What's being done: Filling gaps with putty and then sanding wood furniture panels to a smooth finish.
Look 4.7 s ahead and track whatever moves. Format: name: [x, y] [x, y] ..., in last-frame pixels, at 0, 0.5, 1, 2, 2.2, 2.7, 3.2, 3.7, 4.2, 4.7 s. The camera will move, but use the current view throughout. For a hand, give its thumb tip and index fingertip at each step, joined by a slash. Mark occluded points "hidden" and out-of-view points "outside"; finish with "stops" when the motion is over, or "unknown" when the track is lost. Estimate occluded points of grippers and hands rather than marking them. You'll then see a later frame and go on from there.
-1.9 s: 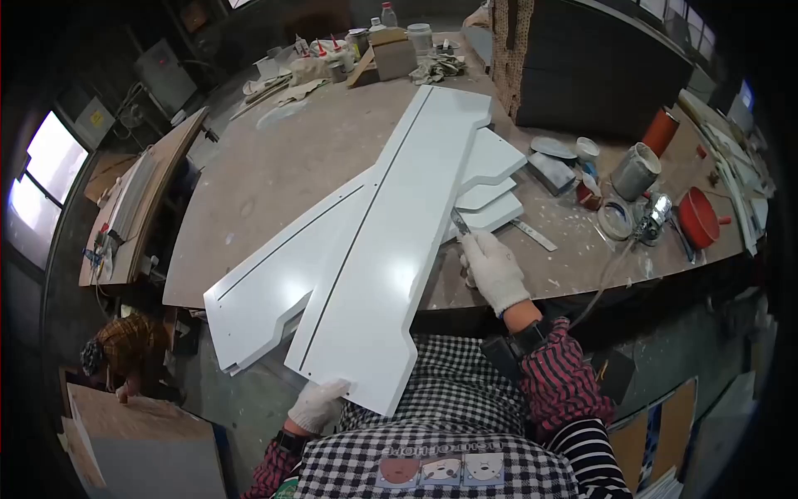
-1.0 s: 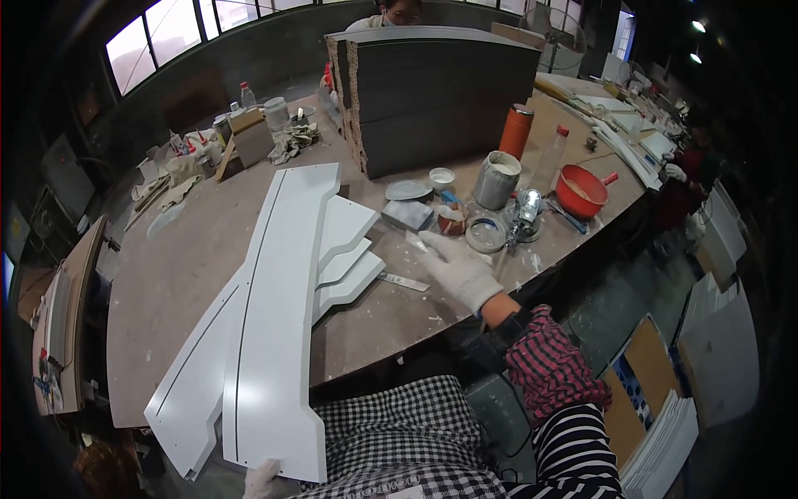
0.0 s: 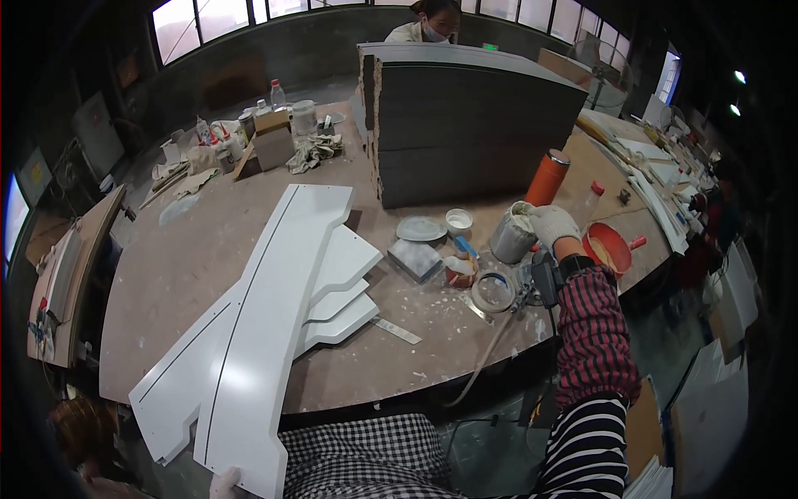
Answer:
long white notched panel with gold stripe: [264, 331] [265, 331] [266, 331] [268, 335] [269, 337] [275, 364] stops
small metal putty blade: [524, 212] [520, 215] [522, 213] [524, 213] [511, 226] [337, 357] [303, 373] [305, 330] stops
left hand: [253, 459]/[261, 443] [250, 465]/[259, 449] [245, 466]/[254, 451] [236, 466]/[242, 451] [253, 477]/[251, 465] [256, 495]/[257, 483] [252, 490]/[256, 480] stops
right hand: [535, 215]/[534, 218] [531, 216]/[533, 218] [531, 214]/[535, 217] [533, 221]/[537, 214] [521, 247]/[522, 231] [360, 371]/[345, 351] [321, 389]/[311, 368] [326, 346]/[316, 326] stops

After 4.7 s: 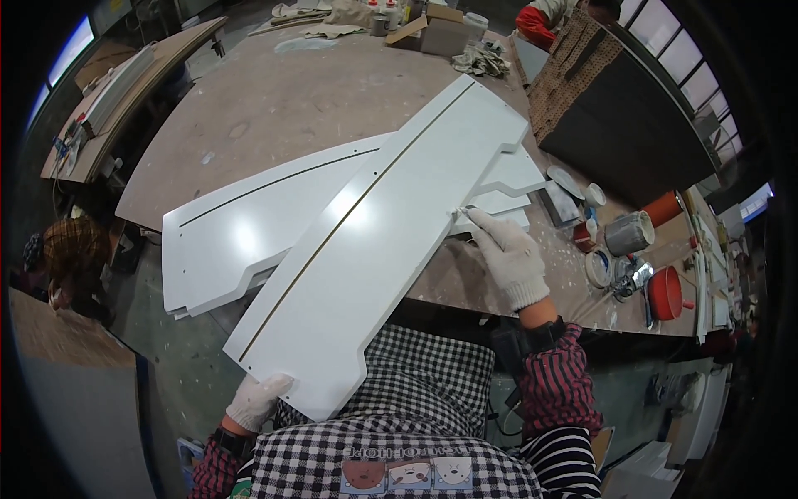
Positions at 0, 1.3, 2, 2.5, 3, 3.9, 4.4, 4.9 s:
small metal putty blade: [461, 211] [462, 210] [465, 213] [459, 237] [434, 277] [418, 274] [428, 269] [423, 265]
right hand: [478, 236]/[475, 212] [482, 226]/[474, 209] [483, 234]/[477, 213] [480, 258]/[468, 243] [450, 298]/[448, 275] [436, 294]/[431, 268] [444, 293]/[440, 266] [440, 289]/[435, 264]

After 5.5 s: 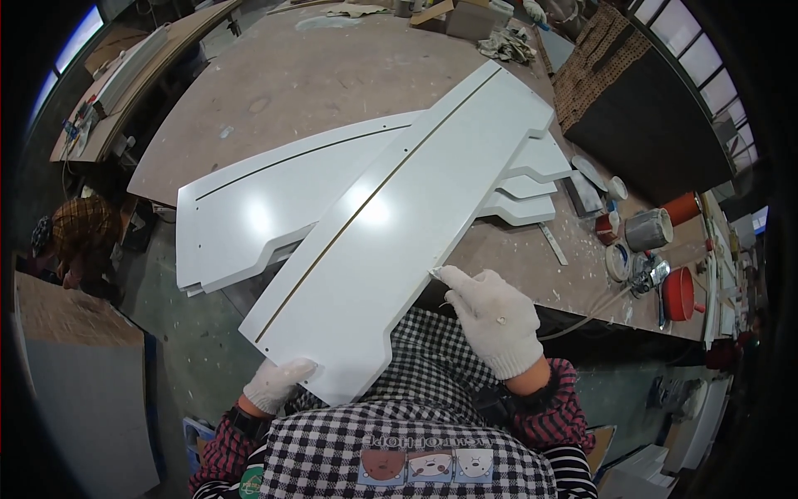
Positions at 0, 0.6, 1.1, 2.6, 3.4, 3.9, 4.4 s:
small metal putty blade: [435, 273] [441, 251] [443, 259] [433, 273] [433, 277] [459, 262] [452, 254]
right hand: [456, 297]/[449, 274] [459, 273]/[454, 248] [457, 284]/[454, 256] [447, 298]/[443, 270] [448, 302]/[444, 273] [469, 289]/[471, 263] [462, 278]/[463, 249]

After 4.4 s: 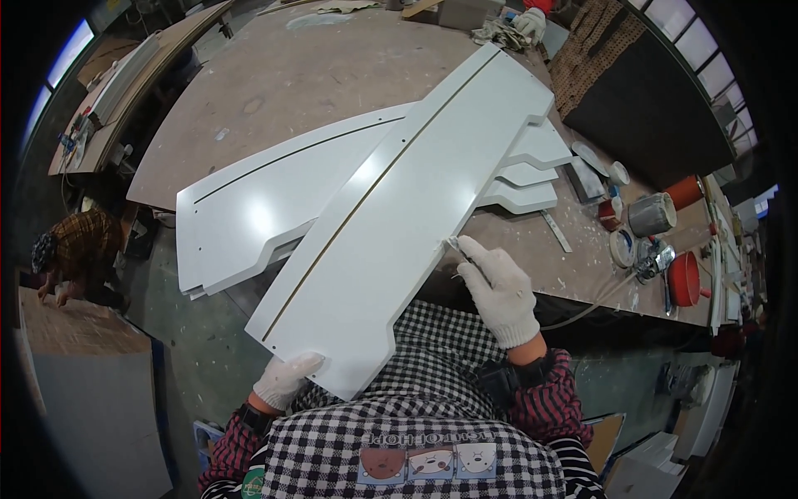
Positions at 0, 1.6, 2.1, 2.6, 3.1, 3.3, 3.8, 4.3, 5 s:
small metal putty blade: [454, 245] [441, 250] [425, 269] [416, 278] [414, 280] [413, 281] [411, 282] stops
right hand: [465, 269]/[465, 240] [461, 271]/[454, 249] [449, 292]/[439, 268] [438, 303]/[428, 276] [438, 303]/[426, 279] [439, 304]/[426, 279] [436, 305]/[423, 282] [432, 308]/[422, 283] [427, 310]/[418, 282]

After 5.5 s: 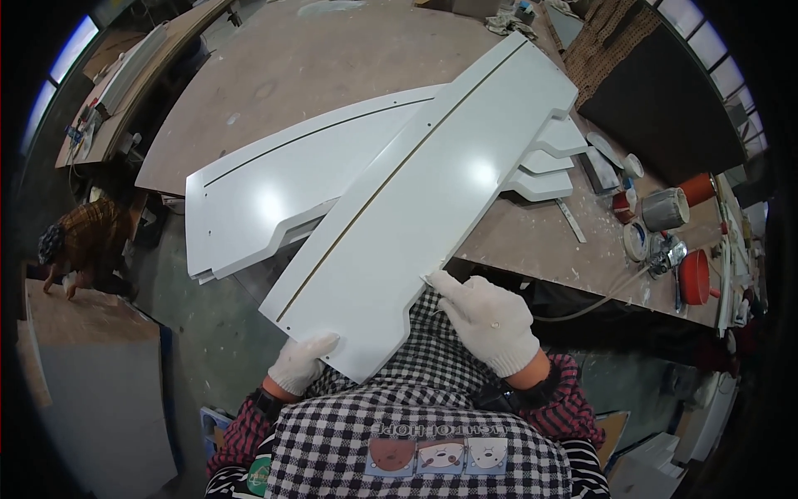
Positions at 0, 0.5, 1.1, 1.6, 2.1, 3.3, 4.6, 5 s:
small metal putty blade: [426, 278] [443, 278] [443, 265] [446, 261] [456, 252] [469, 244] [455, 267] [465, 254]
right hand: [449, 304]/[438, 278] [459, 303]/[452, 275] [460, 295]/[453, 265] [458, 290]/[455, 259] [473, 280]/[468, 250] [481, 272]/[477, 245] [467, 295]/[463, 267] [477, 280]/[474, 253]

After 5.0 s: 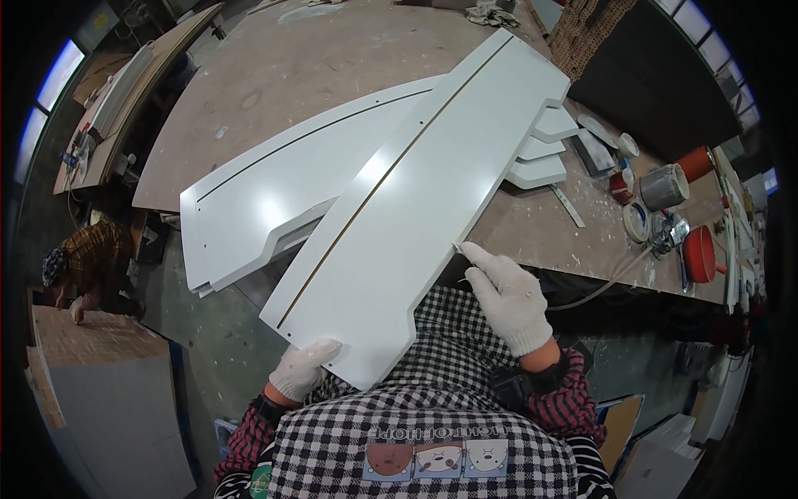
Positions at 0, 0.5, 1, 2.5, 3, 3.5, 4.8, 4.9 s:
small metal putty blade: [459, 248] [444, 267] [444, 267] [457, 271] [460, 270] [460, 269] [459, 283] [458, 284]
left hand: [331, 344]/[340, 340] [331, 341]/[341, 332] [332, 341]/[342, 335] [327, 352]/[332, 340] [316, 370]/[329, 345] [354, 362]/[359, 347] [379, 365]/[382, 349] [379, 364]/[382, 349]
right hand: [473, 274]/[468, 246] [461, 291]/[453, 266] [460, 292]/[453, 266] [466, 290]/[461, 267] [466, 289]/[462, 268] [474, 295]/[472, 266] [477, 308]/[470, 281] [479, 309]/[471, 283]

